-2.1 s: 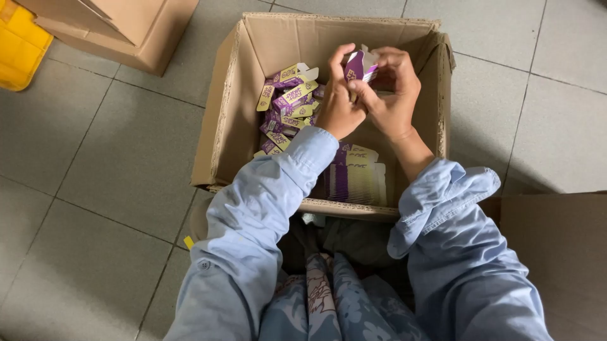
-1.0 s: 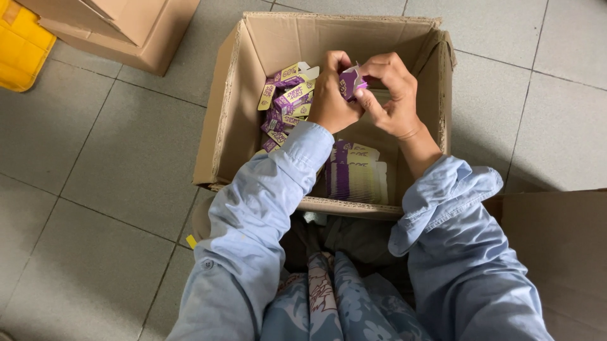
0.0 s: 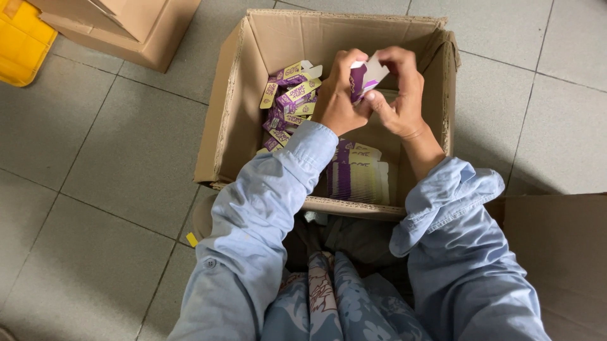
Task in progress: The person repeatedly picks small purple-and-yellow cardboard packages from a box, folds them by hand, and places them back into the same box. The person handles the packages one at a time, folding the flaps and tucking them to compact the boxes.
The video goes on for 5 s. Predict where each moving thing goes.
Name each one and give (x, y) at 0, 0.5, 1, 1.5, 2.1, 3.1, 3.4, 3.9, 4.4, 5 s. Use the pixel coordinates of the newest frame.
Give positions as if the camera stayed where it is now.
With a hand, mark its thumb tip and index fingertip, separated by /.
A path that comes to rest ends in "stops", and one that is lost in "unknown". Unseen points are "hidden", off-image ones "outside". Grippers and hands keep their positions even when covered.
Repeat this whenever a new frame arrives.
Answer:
purple-and-yellow small carton: (364, 80) (357, 78) (369, 67) (372, 62) (387, 74) (373, 62) (376, 65) (372, 71) (370, 76) (370, 77)
left hand: (370, 87)/(362, 56) (365, 92)/(351, 48) (370, 88)/(362, 50) (374, 76)/(361, 37) (381, 81)/(392, 59) (374, 75)/(369, 40) (376, 79)/(374, 46) (377, 82)/(376, 51) (372, 82)/(370, 52) (370, 78)/(375, 60)
right hand: (366, 92)/(379, 56) (359, 90)/(364, 75) (364, 76)/(371, 71) (375, 69)/(407, 34) (367, 96)/(377, 75) (375, 79)/(389, 42) (379, 73)/(390, 44) (376, 79)/(378, 67) (373, 76)/(377, 59) (371, 78)/(381, 71)

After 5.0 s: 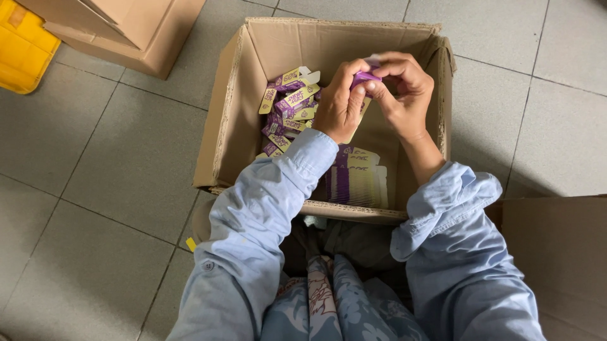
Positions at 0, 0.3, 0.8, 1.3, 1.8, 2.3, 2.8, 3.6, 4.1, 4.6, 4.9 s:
purple-and-yellow small carton: (363, 83) (363, 82) (368, 82) (369, 84) (366, 81) (335, 79) (349, 82) (380, 78) (345, 57) hidden hidden
left hand: (363, 84)/(367, 67) (365, 87)/(357, 58) (373, 88)/(370, 58) (373, 89)/(370, 59) (365, 83)/(366, 55) (313, 64)/(328, 66) (328, 60)/(342, 75) (346, 67)/(344, 66) (308, 57)/(313, 65) (281, 51)/(258, 49) (299, 52)/(281, 41)
right hand: (364, 84)/(374, 77) (380, 74)/(375, 76) (375, 77)/(374, 64) (382, 79)/(379, 67) (392, 86)/(373, 72) (385, 87)/(375, 54) (360, 101)/(365, 85) (352, 104)/(342, 103) (336, 121)/(343, 72) (351, 158)/(352, 156) (353, 160)/(351, 158)

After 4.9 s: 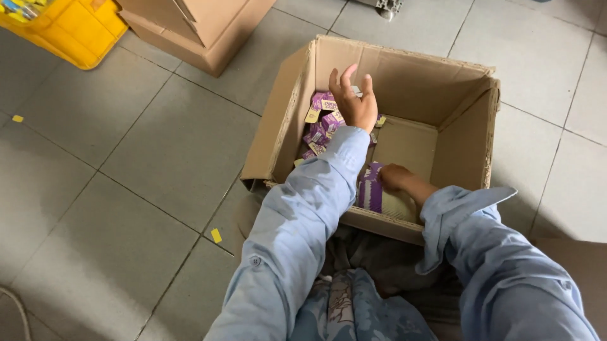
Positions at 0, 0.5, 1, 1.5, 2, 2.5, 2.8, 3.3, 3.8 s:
purple-and-yellow small carton: hidden (377, 178) (404, 124) (410, 109) (418, 107) (418, 108) (425, 109) (431, 106) (429, 106)
left hand: (369, 78)/(357, 65) (390, 91)/(389, 81) (417, 102)/(416, 111) (434, 121)/(423, 113) (424, 120)/(421, 106) (419, 101)/(425, 104) (429, 109)/(415, 78) (432, 124)/(427, 75) (433, 125)/(422, 75)
right hand: (385, 186)/(383, 184) (388, 186)/(388, 183) (418, 116)/(415, 112) (456, 101)/(451, 90) (429, 111)/(456, 90) (441, 106)/(444, 88) (435, 108)/(453, 88) (440, 107)/(456, 82) (438, 106)/(454, 79)

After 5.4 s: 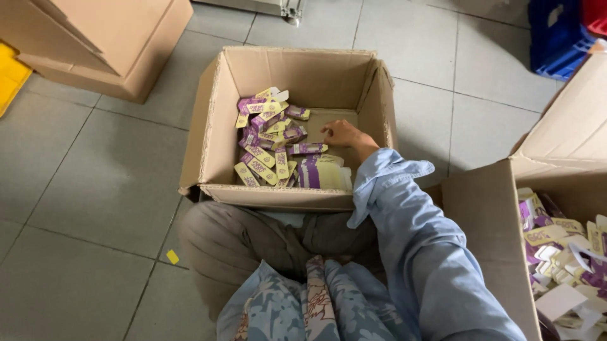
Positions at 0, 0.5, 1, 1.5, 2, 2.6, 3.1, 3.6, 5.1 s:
right hand: (325, 140)/(321, 132) (327, 133)/(323, 126) (328, 150)/(326, 145) (323, 170)/(317, 163) (319, 172)/(317, 164) (321, 172)/(319, 167) (325, 164)/(322, 164) (325, 144)/(323, 139) unknown

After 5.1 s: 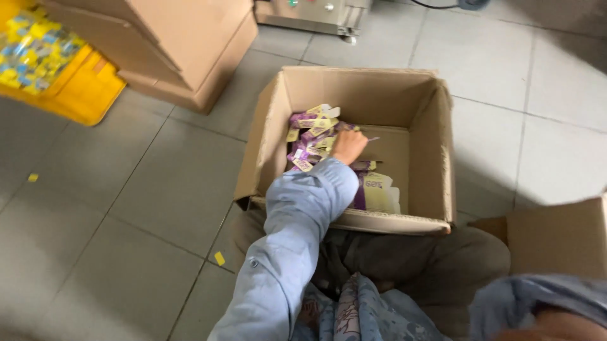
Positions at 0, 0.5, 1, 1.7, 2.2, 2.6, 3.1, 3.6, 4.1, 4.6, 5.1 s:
purple-and-yellow small carton: (370, 139) (369, 133) (370, 131) (370, 117) (363, 122) (362, 113) (367, 113) (374, 112) (376, 105) (379, 124) (377, 123)
left hand: (358, 138)/(359, 145) (355, 134)/(355, 140) (360, 135)/(360, 140) (372, 123)/(365, 126) (383, 121)/(368, 120) (373, 114)/(362, 119) (382, 124)/(371, 118) (381, 124)/(373, 105) (380, 119)/(374, 88) (385, 119)/(374, 93) (382, 116)/(372, 95)

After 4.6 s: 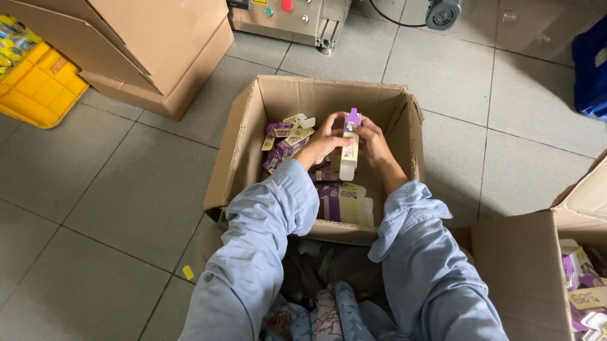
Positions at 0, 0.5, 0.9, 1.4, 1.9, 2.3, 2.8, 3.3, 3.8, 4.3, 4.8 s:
purple-and-yellow small carton: (350, 143) (348, 142) (346, 143) (345, 144) (346, 147) (346, 133) (356, 124) (350, 119) stops
right hand: (354, 126)/(351, 115) (352, 122)/(349, 116) (348, 123)/(350, 114) (343, 127)/(354, 113) (345, 128)/(352, 118) (355, 121)/(360, 112) (347, 135)/(351, 123) (347, 130)/(358, 103) (347, 128)/(356, 105) (349, 131)/(358, 117) (345, 128)/(361, 114)

